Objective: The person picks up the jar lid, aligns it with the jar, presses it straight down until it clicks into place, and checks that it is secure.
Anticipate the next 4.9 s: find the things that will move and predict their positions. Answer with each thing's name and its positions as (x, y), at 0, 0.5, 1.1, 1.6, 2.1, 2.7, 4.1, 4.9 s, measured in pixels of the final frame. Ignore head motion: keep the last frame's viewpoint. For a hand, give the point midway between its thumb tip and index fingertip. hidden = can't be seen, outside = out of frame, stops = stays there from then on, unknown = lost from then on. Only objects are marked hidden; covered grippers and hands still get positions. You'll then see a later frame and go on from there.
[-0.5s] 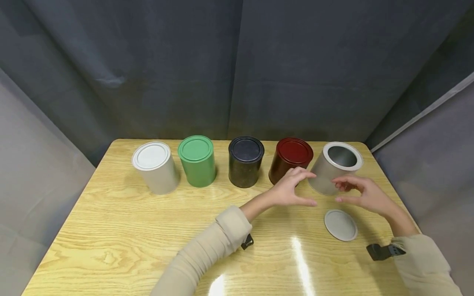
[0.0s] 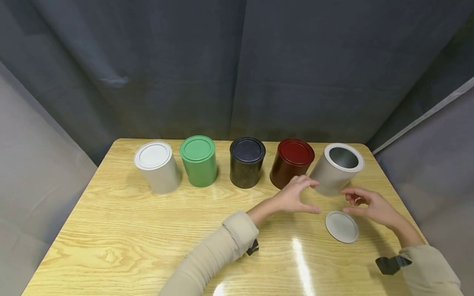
left hand: (324, 196) (323, 200) (324, 205) (328, 213) (329, 217) (333, 221) (334, 217) (334, 212)
right hand: (345, 200) (353, 207) (354, 217) (352, 221) (351, 223) (349, 222) (348, 222) (349, 218)

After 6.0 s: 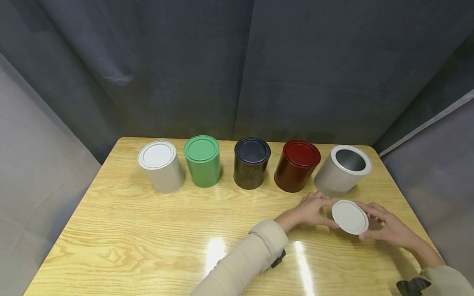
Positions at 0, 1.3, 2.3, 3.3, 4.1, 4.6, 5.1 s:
round light gray jar lid: (350, 217) (361, 204) (368, 180) (364, 157) (356, 155) (352, 157) (349, 159)
left hand: (343, 211) (351, 198) (358, 176) (355, 155) (349, 153) (345, 155) (345, 156)
right hand: (360, 216) (370, 204) (378, 182) (375, 159) (367, 155) (362, 158) (364, 157)

